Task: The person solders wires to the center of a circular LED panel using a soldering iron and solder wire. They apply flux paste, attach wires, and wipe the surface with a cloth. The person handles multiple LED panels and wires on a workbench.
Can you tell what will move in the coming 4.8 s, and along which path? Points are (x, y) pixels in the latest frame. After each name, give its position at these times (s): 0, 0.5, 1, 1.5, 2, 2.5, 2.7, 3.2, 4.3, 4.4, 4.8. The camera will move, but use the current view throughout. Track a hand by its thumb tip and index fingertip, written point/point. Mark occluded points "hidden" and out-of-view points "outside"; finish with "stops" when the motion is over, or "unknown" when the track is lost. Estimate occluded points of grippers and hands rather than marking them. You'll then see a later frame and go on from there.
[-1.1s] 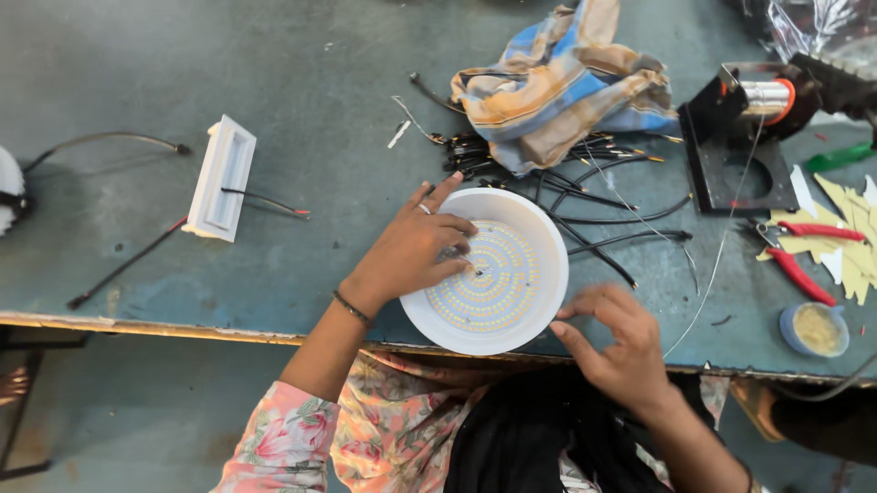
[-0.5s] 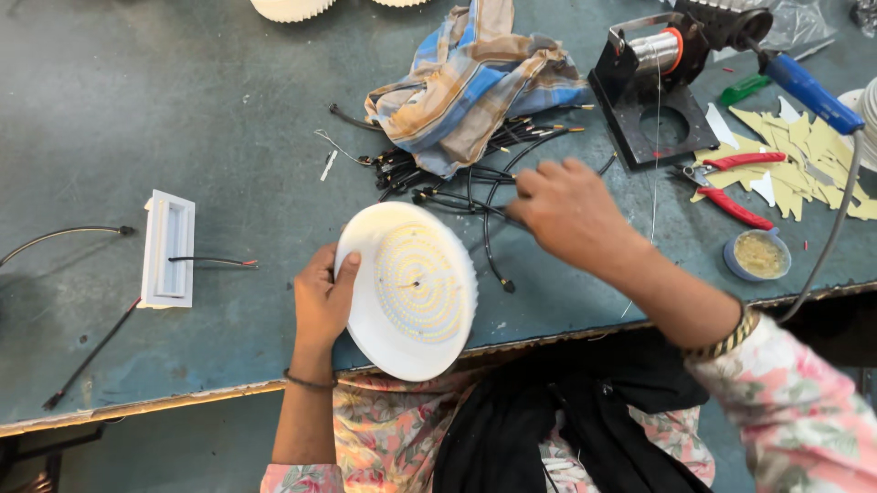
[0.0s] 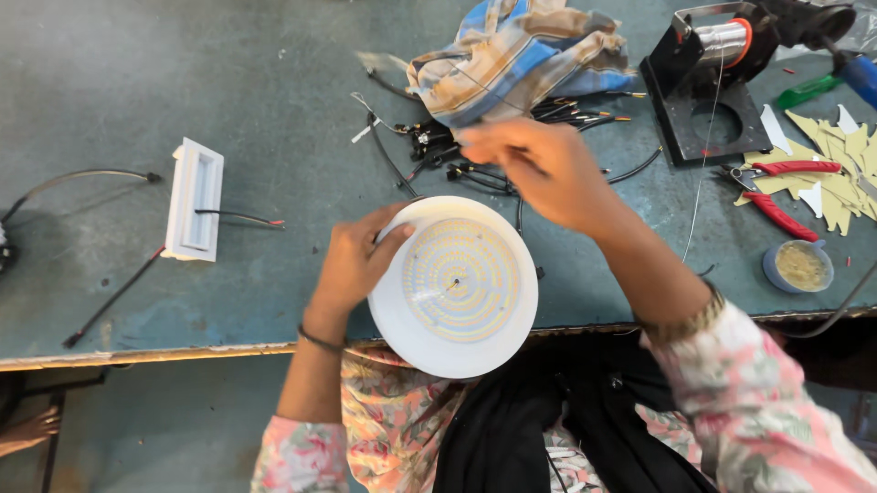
round white LED panel: (454, 286) (459, 298) (462, 301) (462, 302) (462, 301) (461, 299) (462, 298) (463, 296) (463, 299) (465, 303) (486, 316)
thin silver solder wire: (604, 172) (604, 172) (475, 210) (474, 209) stops
left hand: (413, 228)/(412, 206) (442, 310)/(434, 288) (454, 311)/(451, 305) (458, 310)/(453, 302) (445, 304)/(444, 294) (443, 306)/(445, 301) (442, 303)/(439, 297) (453, 301)/(450, 282) (465, 307)/(456, 302) (466, 309)/(456, 304) (483, 323)/(479, 314)
right hand: (498, 160)/(468, 145) (520, 295)/(508, 252) (530, 295)/(485, 273) (527, 297)/(483, 280) (524, 294)/(484, 278) (473, 297)/(462, 287) (470, 296)/(453, 289) (480, 290)/(475, 284) (496, 287)/(485, 279) (513, 285)/(503, 257) (543, 286)/(526, 231)

